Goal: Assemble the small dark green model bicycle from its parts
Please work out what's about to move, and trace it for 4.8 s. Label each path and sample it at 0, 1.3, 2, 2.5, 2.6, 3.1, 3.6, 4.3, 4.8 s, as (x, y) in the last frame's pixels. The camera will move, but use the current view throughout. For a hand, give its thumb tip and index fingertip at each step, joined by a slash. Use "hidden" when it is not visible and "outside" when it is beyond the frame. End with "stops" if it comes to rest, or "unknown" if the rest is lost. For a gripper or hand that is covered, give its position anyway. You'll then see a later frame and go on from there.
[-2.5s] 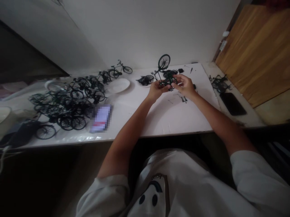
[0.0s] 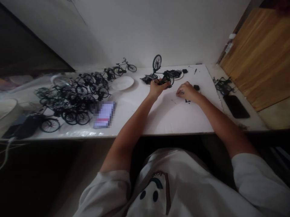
small dark green model bicycle: (161, 75) (161, 74) (162, 75) (161, 75) (162, 75) (164, 76) (165, 77) (167, 78) (167, 78)
left hand: (171, 83)/(168, 82) (172, 83)/(168, 82) (174, 84)/(170, 84) (172, 83)/(168, 82) (172, 83)/(168, 83) (174, 85)/(170, 85) (174, 85)/(170, 85) (173, 87)/(170, 89) (172, 87)/(169, 88)
right hand: (176, 96)/(176, 95) (176, 95)/(175, 95) (177, 93)/(175, 95) (177, 82)/(175, 84) (177, 81)/(175, 82) (176, 82)/(173, 84) (176, 83)/(173, 84) (176, 85)/(178, 89) (175, 88)/(175, 88)

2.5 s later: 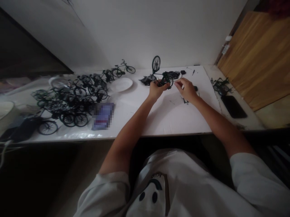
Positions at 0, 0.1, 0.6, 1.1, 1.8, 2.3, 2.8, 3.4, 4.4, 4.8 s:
small dark green model bicycle: (160, 76) (160, 76) (162, 77) (163, 78) stops
left hand: (171, 84)/(166, 83) (171, 84)/(166, 84) (172, 86)/(169, 86) (173, 86)/(169, 86) (172, 88)/(169, 89) (171, 88)/(168, 89) (173, 89)/(169, 91) (171, 87)/(169, 88) stops
right hand: (175, 83)/(174, 85) (176, 82)/(174, 83) (174, 83)/(171, 85) (174, 84)/(172, 85) (175, 86)/(177, 90) (174, 89)/(174, 89) (174, 85)/(177, 93) (173, 89)/(174, 88) (174, 86)/(176, 91) (173, 87)/(174, 88)

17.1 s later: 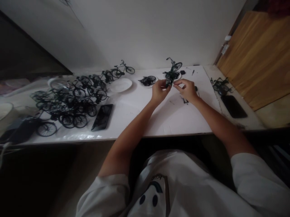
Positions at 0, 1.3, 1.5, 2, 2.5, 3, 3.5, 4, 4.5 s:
left hand: (170, 86)/(169, 83) (171, 87)/(169, 87) (172, 88)/(171, 84) (170, 88)/(170, 84) (173, 85)/(171, 82) (176, 89)/(170, 81) (174, 87)/(172, 82) (173, 87)/(171, 84) (172, 88)/(170, 85)

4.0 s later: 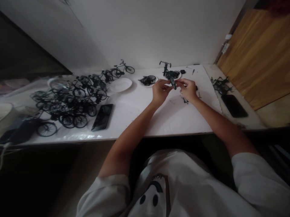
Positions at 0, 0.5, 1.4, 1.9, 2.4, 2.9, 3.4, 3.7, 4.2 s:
small dark green model bicycle: (170, 76) (171, 75) (171, 79) (170, 79) (170, 80) (170, 81) (169, 81) stops
right hand: (176, 82)/(175, 82) (174, 81)/(176, 83) (174, 85)/(177, 86) (174, 85)/(177, 86) (175, 81)/(176, 84) (174, 83)/(176, 84) (173, 84)/(177, 85) (182, 77)/(176, 86) (170, 87)/(176, 91)

